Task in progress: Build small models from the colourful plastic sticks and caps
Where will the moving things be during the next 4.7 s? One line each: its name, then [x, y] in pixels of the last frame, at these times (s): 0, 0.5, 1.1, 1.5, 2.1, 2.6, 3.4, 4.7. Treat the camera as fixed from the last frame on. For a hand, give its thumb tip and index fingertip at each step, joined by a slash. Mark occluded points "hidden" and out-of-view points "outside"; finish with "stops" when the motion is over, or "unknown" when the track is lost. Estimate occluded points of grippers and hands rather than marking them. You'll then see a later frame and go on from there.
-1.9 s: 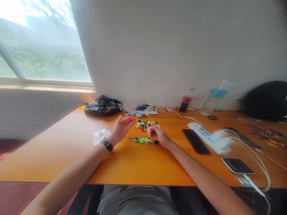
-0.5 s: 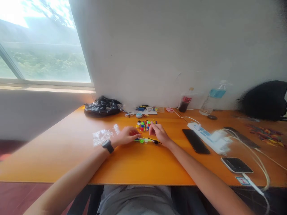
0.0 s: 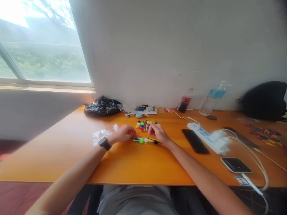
clear plastic bag: [103, 135] [103, 135] [103, 135] [103, 135] [103, 135] [108, 133] [145, 118] [133, 126]
left hand: [133, 134]/[135, 136] [132, 136]/[135, 137] [138, 143]/[137, 140] [138, 143]/[137, 141] [117, 133]/[115, 124] [110, 137]/[112, 124] [147, 128]/[148, 109] [136, 126]/[140, 125]
right hand: [151, 121]/[150, 135] [150, 121]/[150, 135] [143, 131]/[145, 135] [140, 140]/[139, 141] [141, 137]/[140, 136] [141, 136]/[140, 135] [146, 111]/[145, 107] [144, 123]/[149, 124]

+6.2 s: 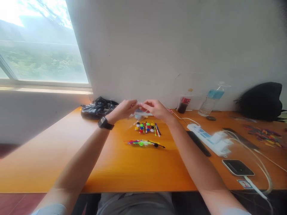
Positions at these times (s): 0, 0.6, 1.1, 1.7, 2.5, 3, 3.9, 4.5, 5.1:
clear plastic bag: [136, 114] [137, 113] [135, 114] [138, 109] [143, 112] [134, 108] [130, 109] [128, 108] [133, 108]
red stick with round cap: [131, 142] [131, 142] [131, 142] [131, 142] [131, 142] [131, 142] [131, 135] [131, 131] [145, 101]
left hand: [141, 105]/[133, 111] [137, 103]/[136, 108] [141, 104]/[137, 111] [144, 115]/[144, 93] [147, 119]/[154, 100] [132, 113]/[135, 98] [133, 116]/[133, 102] [131, 114]/[132, 100] [135, 114]/[137, 99]
right hand: [140, 104]/[141, 109] [141, 105]/[138, 104] [137, 111]/[133, 114] [146, 97]/[136, 104] [143, 98]/[137, 108] [142, 102]/[142, 107] [126, 144]/[130, 144] [123, 126]/[126, 127] [145, 103]/[144, 106]

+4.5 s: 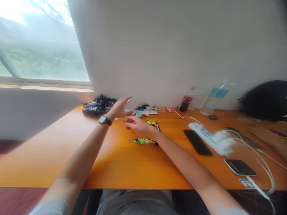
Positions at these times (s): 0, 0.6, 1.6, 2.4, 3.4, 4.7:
clear plastic bag: [129, 106] [134, 106] [138, 106] [137, 101] [130, 106] [136, 103]
red stick with round cap: [131, 129] [146, 99] [142, 106] hidden hidden hidden
blue stick with round cap: [137, 140] [137, 140] [137, 140] [137, 140] hidden [136, 106]
left hand: [132, 112]/[133, 98] [136, 112]/[138, 97] [140, 111]/[145, 94] [139, 106]/[142, 89] [133, 110]/[133, 98] [141, 108]/[139, 91]
right hand: [124, 124]/[127, 125] [146, 100]/[145, 104] [147, 102]/[143, 104] [146, 100]/[143, 100] [130, 136]/[130, 136] [141, 102]/[140, 104]

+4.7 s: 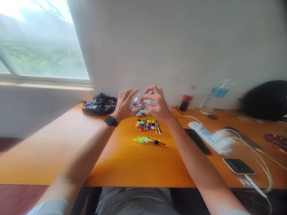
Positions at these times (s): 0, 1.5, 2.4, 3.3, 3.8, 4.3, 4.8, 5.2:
clear plastic bag: [136, 102] [146, 108] [137, 103] [136, 94] [140, 91] [135, 98] [137, 100] [141, 106]
red stick with round cap: hidden [146, 119] [144, 107] [142, 103] [143, 100] [142, 105] [140, 110] [141, 114]
blue stick with round cap: [136, 105] [146, 114] [140, 108] [138, 103] [139, 98] [133, 104] [138, 105] [141, 110]
left hand: [141, 107]/[140, 90] [144, 117]/[149, 116] [145, 111]/[146, 107] [145, 109]/[145, 107] [144, 108]/[144, 106] [144, 107]/[145, 105] [147, 114]/[145, 112] [150, 120]/[148, 117]
right hand: [141, 101]/[140, 103] [150, 98]/[148, 99] [147, 104]/[149, 106] [148, 97]/[149, 100] [151, 94]/[151, 97] [146, 98]/[147, 101] [146, 98]/[150, 90] [146, 101]/[149, 89]

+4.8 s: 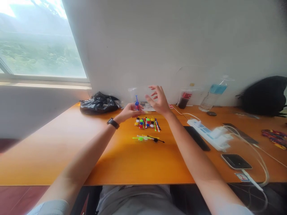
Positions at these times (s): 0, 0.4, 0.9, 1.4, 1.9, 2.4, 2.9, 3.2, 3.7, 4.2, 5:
clear plastic bag: [136, 99] [139, 104] [145, 107] [149, 103] [141, 106] [132, 104] [131, 104] [134, 105] [138, 108] [140, 108] [141, 112]
red stick with round cap: [139, 108] [139, 113] [143, 116] [148, 109] hidden hidden hidden hidden hidden hidden hidden
blue stick with round cap: [137, 103] [139, 108] [142, 111] [147, 104] [143, 112] [133, 108] [132, 110] [134, 111] [137, 114] stops
green stick with round cap: [140, 139] [140, 139] [140, 139] [140, 139] [140, 139] [140, 139] [140, 139] [129, 137] [138, 105] [145, 95] [145, 109]
left hand: [145, 113]/[144, 110] [149, 119]/[147, 115] [150, 122]/[148, 118] [149, 119]/[149, 110] [149, 118]/[149, 113] [141, 109]/[139, 109] [141, 111]/[139, 110] [141, 115]/[140, 113] [144, 119]/[142, 116] [145, 120]/[144, 116] [147, 120]/[145, 118]
right hand: [145, 96]/[148, 87] [145, 99]/[147, 87] [153, 94]/[151, 90] [149, 100]/[152, 102] [146, 99]/[148, 102] [141, 120]/[143, 120] [136, 142]/[137, 139] [128, 132]/[129, 131] [141, 101]/[143, 103] [149, 93]/[147, 94] [147, 102]/[147, 105]

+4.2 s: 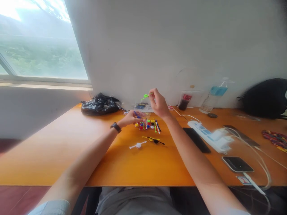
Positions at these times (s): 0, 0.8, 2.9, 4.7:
clear plastic bag: [140, 109] [141, 113] [140, 116] [141, 124]
green stick with round cap: [146, 96] [146, 110] [136, 118] [138, 128]
white stick with round cap: [139, 145] [139, 145] [138, 112] [142, 128]
left hand: [145, 121]/[144, 117] [148, 122]/[146, 119] [141, 122]/[140, 121] [139, 132]/[142, 129]
right hand: [149, 94]/[148, 96] [147, 103]/[147, 107] [140, 108]/[140, 110] [146, 113]/[144, 116]

